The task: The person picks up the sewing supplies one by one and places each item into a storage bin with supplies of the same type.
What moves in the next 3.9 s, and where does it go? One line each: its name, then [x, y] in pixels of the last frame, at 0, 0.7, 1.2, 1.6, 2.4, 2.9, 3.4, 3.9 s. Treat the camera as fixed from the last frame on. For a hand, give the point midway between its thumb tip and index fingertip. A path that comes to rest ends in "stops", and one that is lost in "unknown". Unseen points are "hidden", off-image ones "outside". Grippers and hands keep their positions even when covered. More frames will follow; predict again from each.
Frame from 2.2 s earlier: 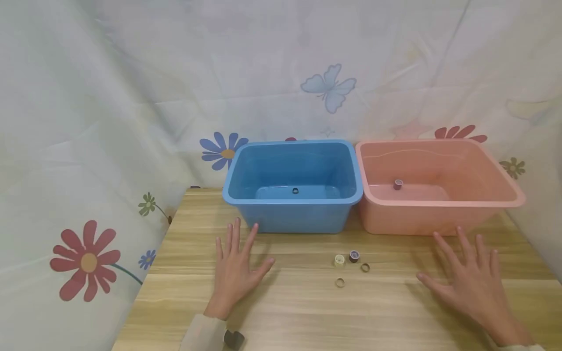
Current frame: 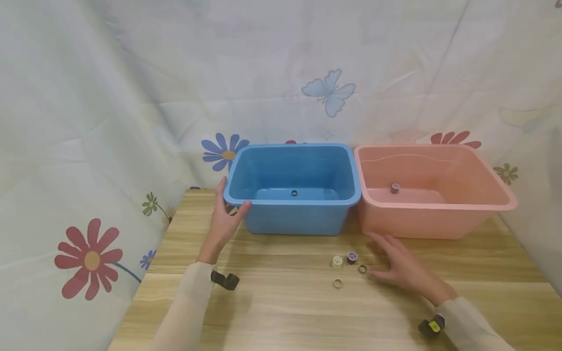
dark metal thimble ring: [363, 269] [362, 268] [362, 268] [368, 263] [371, 248] [369, 221] [356, 191] [340, 169]
right hand: [359, 249] [355, 265] [355, 266] [360, 261] [362, 246] [361, 223] [348, 192] [334, 171]

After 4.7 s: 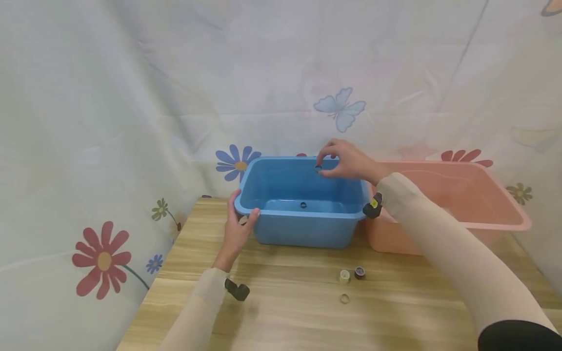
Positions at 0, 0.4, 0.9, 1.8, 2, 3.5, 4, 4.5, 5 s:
dark metal thimble ring: [318, 167] [310, 168] [306, 167] [306, 207] stops
right hand: [313, 171] [304, 171] [300, 170] [301, 165] [302, 165] [333, 183] [337, 199] [338, 228] [344, 251]

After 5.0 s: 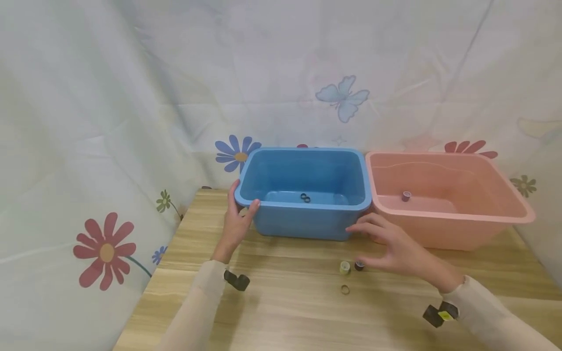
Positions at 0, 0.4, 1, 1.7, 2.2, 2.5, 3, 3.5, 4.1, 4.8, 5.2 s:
gold thimble ring: [345, 290] [345, 290] [345, 290] [345, 290] [344, 289] [345, 289] [345, 289] [350, 286] [353, 274] [354, 268] [354, 265]
right hand: [345, 244] [347, 258] [346, 274] [339, 282] [339, 286] [338, 286] [338, 286] [343, 280] [344, 272] [344, 266] [346, 263]

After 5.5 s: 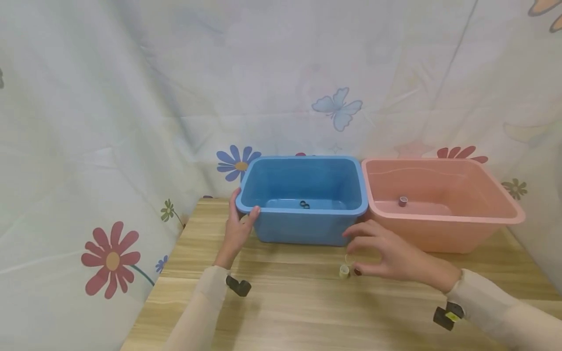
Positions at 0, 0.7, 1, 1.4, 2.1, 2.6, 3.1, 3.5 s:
gold thimble ring: [350, 260] [344, 237] [339, 224] [333, 199] [319, 177] [317, 169] [314, 165] [314, 165]
right hand: [345, 258] [339, 239] [334, 226] [328, 201] [314, 179] [311, 171] stops

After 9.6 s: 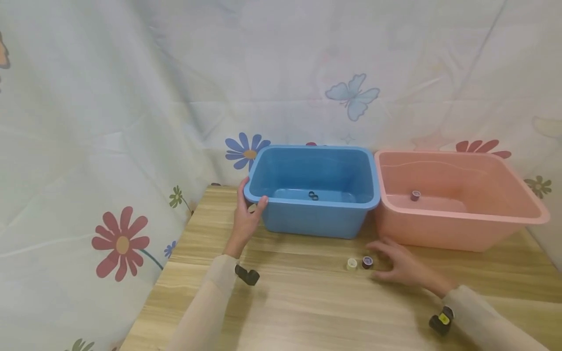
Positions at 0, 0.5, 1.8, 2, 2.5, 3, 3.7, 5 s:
dark purple thread spool: [368, 262] [368, 262] [369, 262] [370, 262] [373, 263] [378, 259] [382, 245] [416, 172]
right hand: [359, 259] [358, 263] [360, 262] [360, 262] [363, 262] [368, 257] [372, 244] [405, 176]

